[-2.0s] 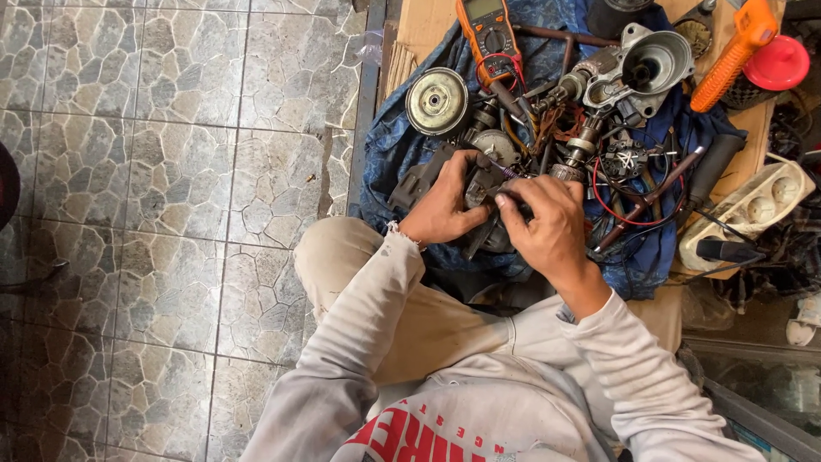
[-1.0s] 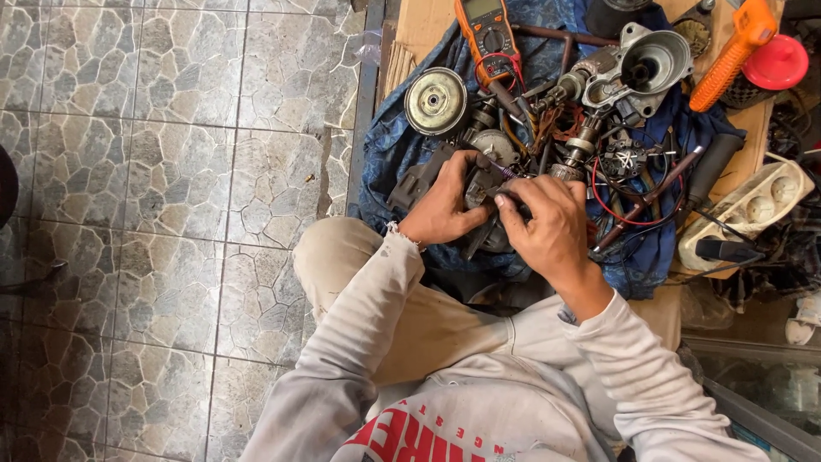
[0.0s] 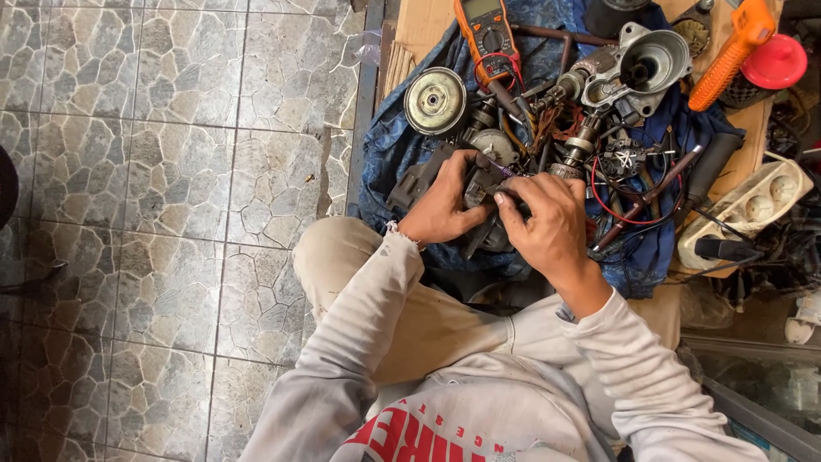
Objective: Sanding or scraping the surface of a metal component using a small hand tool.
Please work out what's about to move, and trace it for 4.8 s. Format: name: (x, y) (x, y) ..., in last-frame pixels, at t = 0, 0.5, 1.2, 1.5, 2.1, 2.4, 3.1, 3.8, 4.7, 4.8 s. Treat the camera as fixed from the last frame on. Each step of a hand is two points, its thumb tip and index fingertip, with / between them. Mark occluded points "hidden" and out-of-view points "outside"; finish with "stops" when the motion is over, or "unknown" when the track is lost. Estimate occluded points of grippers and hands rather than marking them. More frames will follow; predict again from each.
small grey metal end cap: (478, 187) (476, 188) (475, 190) (474, 189) (475, 189) (475, 188) (474, 190) (476, 189) (485, 199) (489, 204)
small dark sanding tool: (508, 194) (507, 195) (503, 197) (498, 203) (504, 200) (503, 197) (506, 197) (505, 197) (527, 176) (530, 176)
left hand: (490, 208)/(483, 161) (487, 207)/(487, 163) (486, 206)/(489, 163) (484, 204)/(489, 161) (483, 203)/(487, 162) (486, 206)/(488, 163) (486, 207)/(488, 164) (489, 206)/(490, 163) (507, 227)/(494, 162) (505, 245)/(496, 166)
right hand: (497, 195)/(504, 188) (496, 197)/(501, 189) (494, 197)/(499, 189) (488, 203)/(493, 195) (494, 201)/(498, 192) (492, 198)/(498, 190) (494, 198)/(501, 190) (495, 198)/(498, 191) (532, 180)/(531, 175) (533, 182)/(530, 175)

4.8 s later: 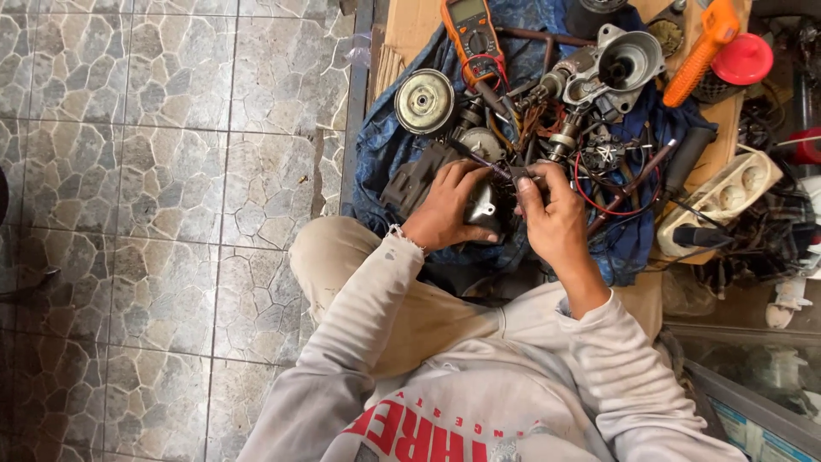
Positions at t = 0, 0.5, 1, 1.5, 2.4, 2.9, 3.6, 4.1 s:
small grey metal end cap: (482, 203) (471, 188) (466, 194) (469, 200) stops
small dark sanding tool: (521, 176) (516, 192) (494, 196) (493, 192) (499, 203) (491, 215) (499, 204) (494, 204)
left hand: (498, 242)/(490, 167) (477, 217)/(481, 161) (459, 197)/(466, 175) (482, 206)/(471, 167) (483, 218)/(483, 193) (481, 231)/(467, 172) (489, 220)/(481, 176) (485, 217)/(481, 176)
right hand: (524, 182)/(521, 175) (513, 210)/(511, 183) (490, 212)/(486, 183) (494, 201)/(485, 177) (495, 215)/(496, 196) (485, 223)/(482, 214) (488, 209)/(498, 200) (489, 209)/(497, 198)

